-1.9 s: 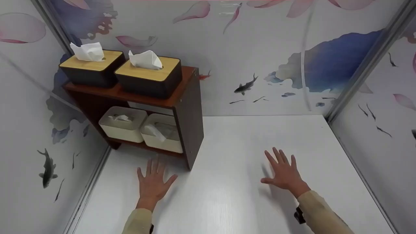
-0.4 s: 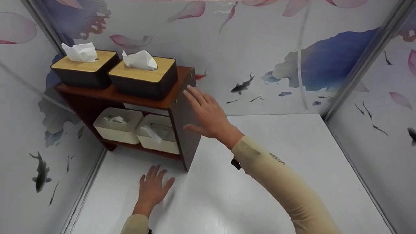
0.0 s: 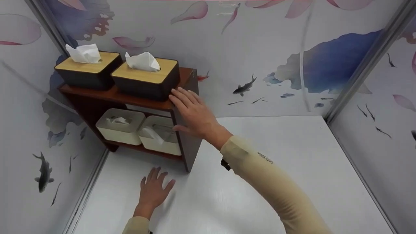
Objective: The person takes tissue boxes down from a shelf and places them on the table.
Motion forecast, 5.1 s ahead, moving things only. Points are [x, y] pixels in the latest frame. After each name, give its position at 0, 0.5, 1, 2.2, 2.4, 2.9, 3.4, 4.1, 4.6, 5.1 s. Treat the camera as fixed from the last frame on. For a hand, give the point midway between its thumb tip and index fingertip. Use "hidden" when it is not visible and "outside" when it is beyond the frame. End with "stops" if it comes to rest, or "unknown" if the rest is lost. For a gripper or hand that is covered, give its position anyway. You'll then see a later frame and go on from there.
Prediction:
brown wooden shelf: [142, 116] [142, 116] [143, 115] [148, 113] [148, 113] [149, 113] [155, 113] [166, 113] [180, 112] [200, 111]
black tissue box with bamboo lid: [146, 76] [146, 76] [149, 75] [168, 73] [169, 73] [172, 74] [178, 74] [193, 74] [209, 72] [231, 71]
black tissue box with bamboo lid: [89, 69] [89, 69] [91, 68] [103, 72] [104, 72] [106, 73] [112, 74] [126, 75] [140, 74] [160, 72]
left hand: [174, 176] [173, 178] [170, 177] [120, 139] [106, 130] [99, 119] [94, 109] [104, 107] [116, 106] [137, 105]
right hand: [175, 113] [176, 114] [179, 112] [203, 106] [204, 106] [208, 107] [215, 108] [229, 106] [242, 104] [262, 103]

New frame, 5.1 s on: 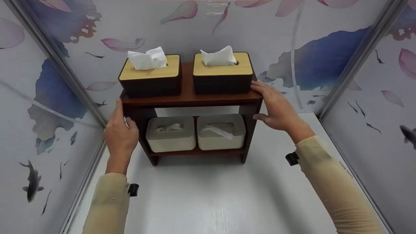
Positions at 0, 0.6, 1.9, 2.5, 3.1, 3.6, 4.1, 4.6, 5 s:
brown wooden shelf: [192, 112] [211, 110] [215, 110] stops
black tissue box with bamboo lid: [223, 72] [243, 70] [248, 68] [248, 68] [247, 69] [244, 69] [242, 73] [242, 74] [245, 75]
black tissue box with bamboo lid: [151, 74] [170, 72] [176, 72] stops
left hand: [128, 109] [147, 106] [158, 102] stops
right hand: [255, 103] [273, 100] [277, 97] [280, 74] [258, 58] [250, 62] [249, 71] [248, 77] [252, 77]

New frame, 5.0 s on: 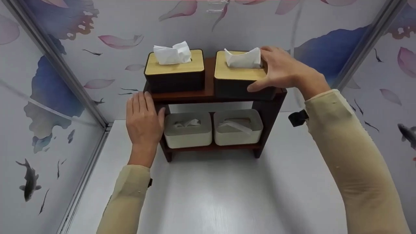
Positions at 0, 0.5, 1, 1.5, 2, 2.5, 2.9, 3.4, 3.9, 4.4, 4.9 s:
black tissue box with bamboo lid: [245, 73] [249, 86] [249, 104] [247, 120] [250, 134] [253, 146] [256, 154] [264, 163] [275, 170] [290, 172] [299, 174]
right hand: [252, 75] [257, 84] [259, 101] [257, 117] [258, 132] [260, 143] [264, 151] [269, 159] [278, 166] [292, 168] [302, 170]

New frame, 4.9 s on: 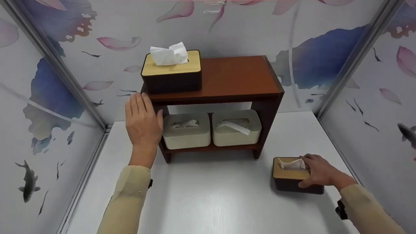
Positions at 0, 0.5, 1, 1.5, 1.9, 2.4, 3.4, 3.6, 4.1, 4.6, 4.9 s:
right hand: [301, 170] [306, 172] [307, 173] [311, 173] [311, 173] [297, 163] [256, 157] [245, 151] [222, 136] [210, 93] [201, 80]

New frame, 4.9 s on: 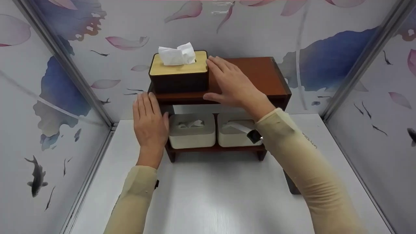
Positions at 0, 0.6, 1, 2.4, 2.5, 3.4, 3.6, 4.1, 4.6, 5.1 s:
black tissue box with bamboo lid: [179, 70] [179, 70] [182, 72] [189, 76] [189, 76] [194, 77] [197, 78] [200, 86] [203, 103] [204, 122]
right hand: [209, 81] [200, 72] [203, 76] [199, 74] [200, 75] [205, 79] [207, 80] [210, 88] [215, 104] [219, 119]

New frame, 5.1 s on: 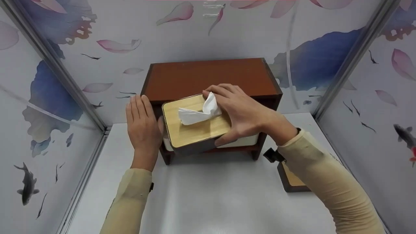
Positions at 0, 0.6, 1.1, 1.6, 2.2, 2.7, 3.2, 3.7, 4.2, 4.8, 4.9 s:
black tissue box with bamboo lid: [198, 124] [209, 143] [218, 156] [229, 166] [240, 175] [250, 178] [256, 178] [259, 178] [260, 177] stops
right hand: [212, 119] [223, 138] [228, 151] [237, 162] [247, 172] [254, 175] [260, 176] [263, 176] stops

